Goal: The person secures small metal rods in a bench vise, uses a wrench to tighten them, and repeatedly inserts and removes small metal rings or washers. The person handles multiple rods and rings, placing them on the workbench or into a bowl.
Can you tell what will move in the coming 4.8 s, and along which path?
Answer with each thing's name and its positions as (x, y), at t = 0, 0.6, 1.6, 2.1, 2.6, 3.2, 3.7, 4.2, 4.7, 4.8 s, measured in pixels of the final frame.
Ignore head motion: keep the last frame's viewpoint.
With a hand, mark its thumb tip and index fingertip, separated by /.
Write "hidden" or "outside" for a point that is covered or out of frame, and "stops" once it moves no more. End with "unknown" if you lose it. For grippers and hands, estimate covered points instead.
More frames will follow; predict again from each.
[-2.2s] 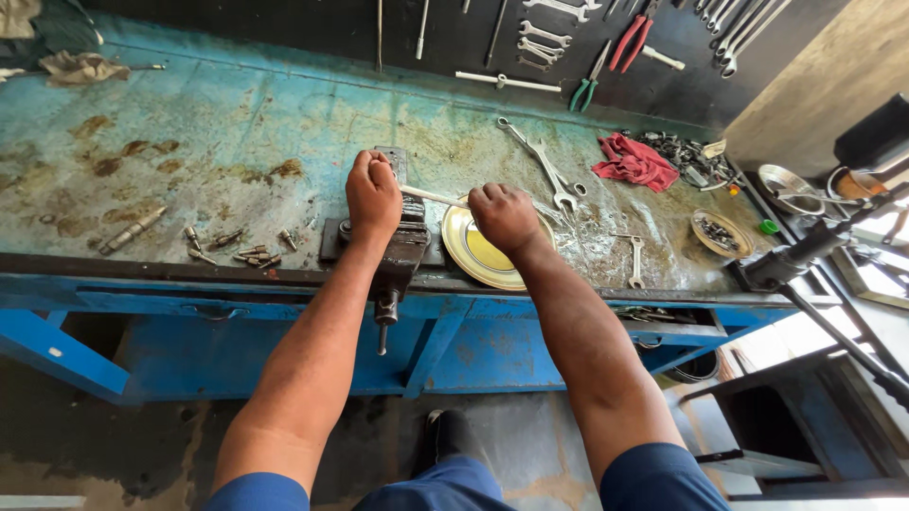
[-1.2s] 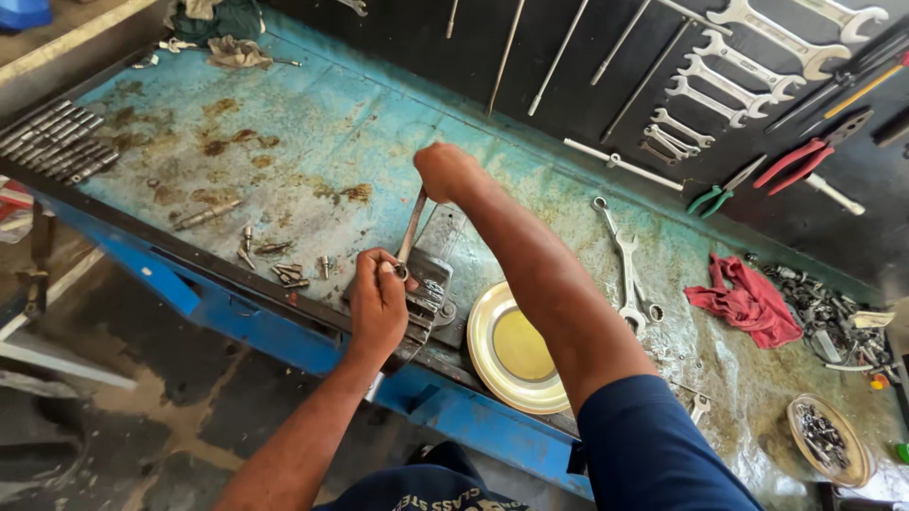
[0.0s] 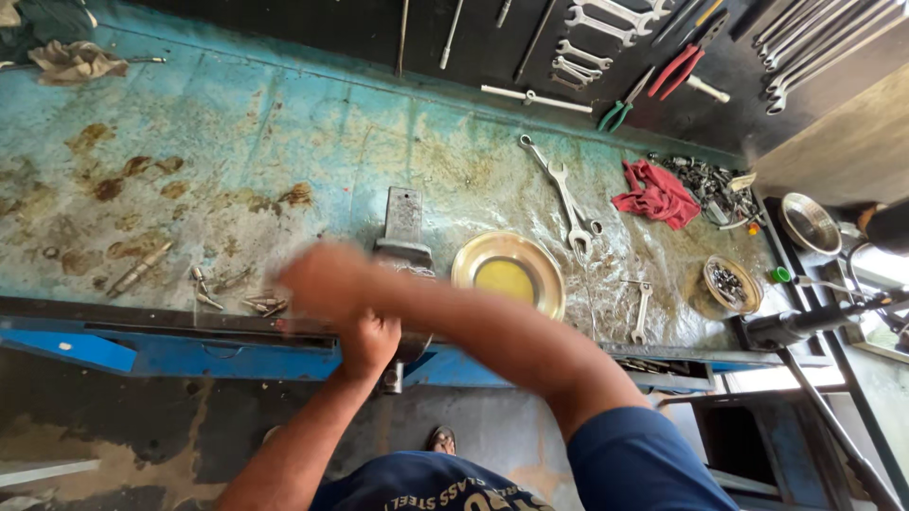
silver ring wrench: (420, 293) (392, 241) (351, 319) (503, 337) (453, 315) (458, 307) (458, 298) (433, 267) (428, 272) (433, 265)
left hand: (409, 281)/(396, 274) (403, 269)/(405, 264) (416, 283)/(406, 266) (401, 291)/(413, 269) (404, 288)/(401, 268) (418, 287)/(412, 268) (416, 285)/(417, 265) (417, 284)/(420, 266) (427, 289)/(413, 268) (427, 289)/(411, 268)
right hand: (289, 311)/(291, 289) (348, 218)/(373, 222) (277, 374)/(287, 360) (528, 361)/(509, 343) (439, 334)/(442, 312) (464, 304)/(452, 282) (450, 316)/(459, 296) (459, 316)/(453, 284) (458, 319)/(453, 293) (456, 321)/(451, 294)

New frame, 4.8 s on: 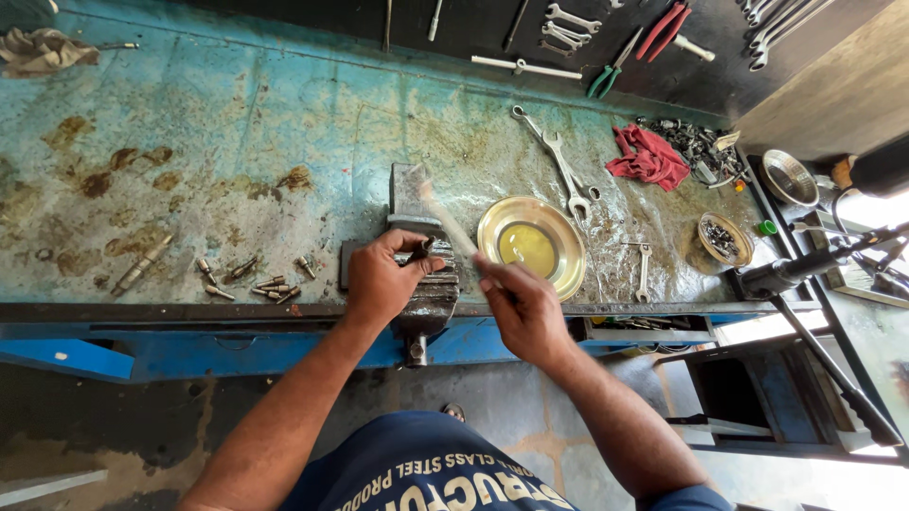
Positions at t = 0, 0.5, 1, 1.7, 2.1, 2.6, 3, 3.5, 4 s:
silver ring wrench: (454, 231) (453, 238) (444, 242) (443, 247) (447, 243) (443, 245) (475, 231) (444, 243) (469, 292)
steel injector rod: (425, 248) (421, 249) (422, 250) (418, 255) (416, 251) (422, 251) (421, 251) (424, 250) (408, 264)
left hand: (448, 258)/(428, 238) (439, 261)/(426, 236) (433, 264)/(425, 242) (434, 262)/(421, 239) (435, 266)/(418, 238) (435, 266)/(424, 240) (433, 265)/(419, 242) (445, 262)/(430, 234) (440, 250)/(405, 219)
right hand: (482, 285)/(475, 258) (479, 284)/(471, 255) (479, 285)/(472, 258) (474, 289)/(468, 261) (475, 289)/(469, 261) (475, 291)/(469, 264) (490, 276)/(489, 256) (454, 269)/(450, 255) (421, 267)/(409, 249)

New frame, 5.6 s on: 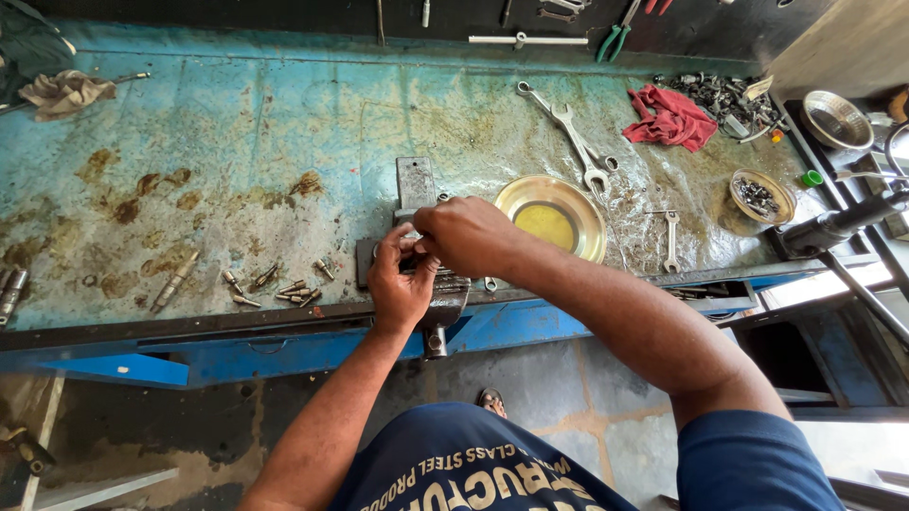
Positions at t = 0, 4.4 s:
right hand: (424, 245)/(431, 237) (390, 290)/(385, 284)

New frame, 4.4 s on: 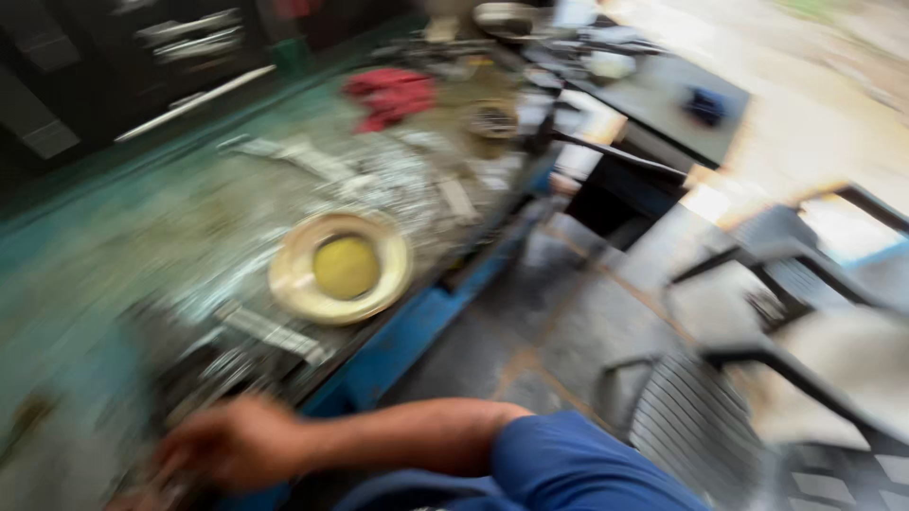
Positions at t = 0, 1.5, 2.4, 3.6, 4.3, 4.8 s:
steel injector rod: hidden (254, 350) (245, 369) (235, 379) (230, 390) (222, 377)
right hand: (177, 466)/(167, 464) (347, 393)/(341, 391) (229, 381)/(215, 364) (218, 383)/(201, 378) (206, 392)/(228, 359) (217, 389)/(203, 378)

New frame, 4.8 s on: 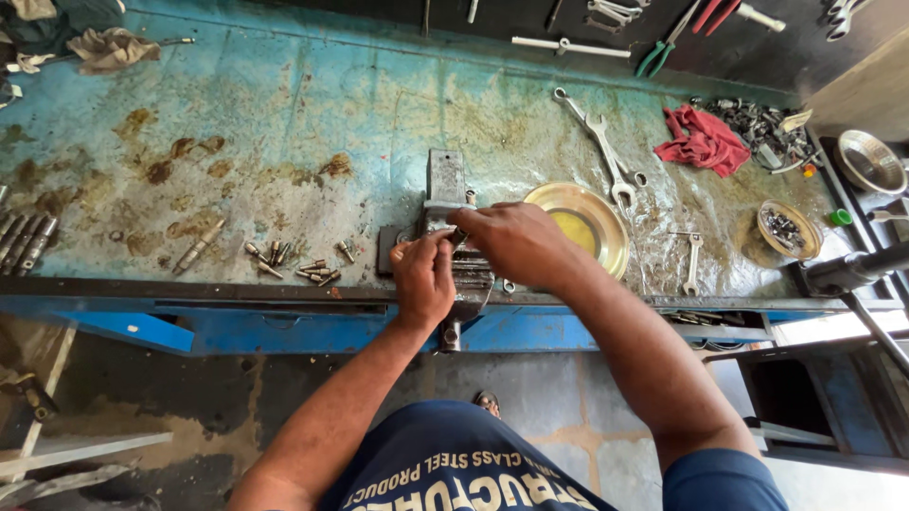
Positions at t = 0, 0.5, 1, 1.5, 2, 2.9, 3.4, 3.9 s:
steel injector rod: (454, 240) (445, 253) (451, 242) (456, 238) (466, 240) (55, 247) (74, 264) (74, 264)
steel injector rod: (199, 246) (199, 246) (199, 246) (199, 246) (199, 246) (199, 246) (202, 223) (418, 225)
steel vise handle: (450, 338) (450, 338) (452, 340) (457, 351) (506, 345) (468, 342) (494, 348) (402, 363)
left hand: (458, 236)/(452, 220) (468, 243)/(446, 230) (459, 247)/(446, 228) (459, 245)/(455, 227) (462, 249)/(456, 232) (117, 222)/(84, 209) (213, 216)/(204, 205) (424, 237)/(427, 211)
right hand: (467, 245)/(463, 230) (463, 232)/(477, 229) (455, 331)/(454, 327) (434, 339)/(438, 355) (521, 363)/(523, 337) (420, 393)/(433, 330) (485, 337)/(481, 316) (394, 396)/(397, 358)

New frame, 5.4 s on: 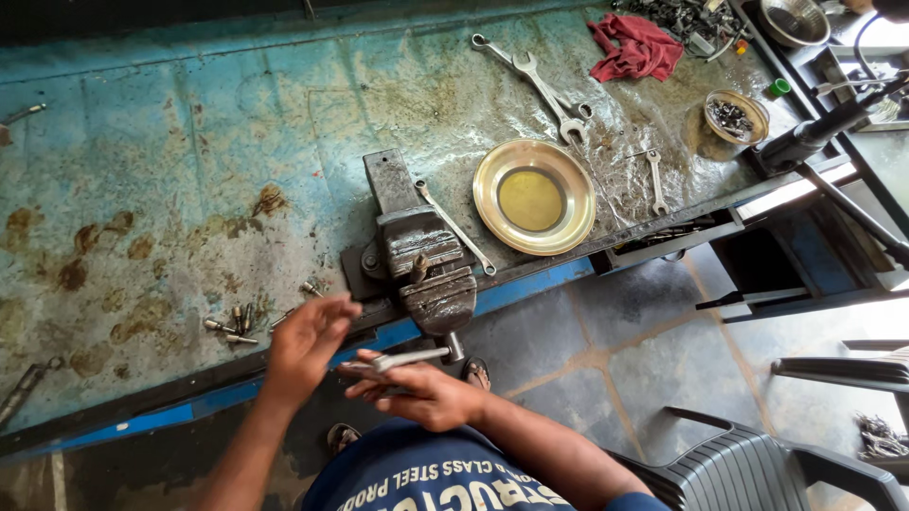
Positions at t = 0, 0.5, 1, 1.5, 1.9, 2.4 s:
steel vise handle: (413, 356) (491, 337) (470, 346) (468, 346) (454, 347) (454, 347)
left hand: (355, 318)/(358, 287) (574, 322)/(576, 317) (504, 384)/(513, 349) (385, 398)/(382, 386) (386, 315)/(379, 300) (416, 248)/(438, 241)
right hand: (390, 405)/(361, 384) (508, 394)/(498, 382) (533, 359)/(531, 351) (458, 322)/(462, 329) (477, 285)/(476, 279) (484, 234)/(477, 210)

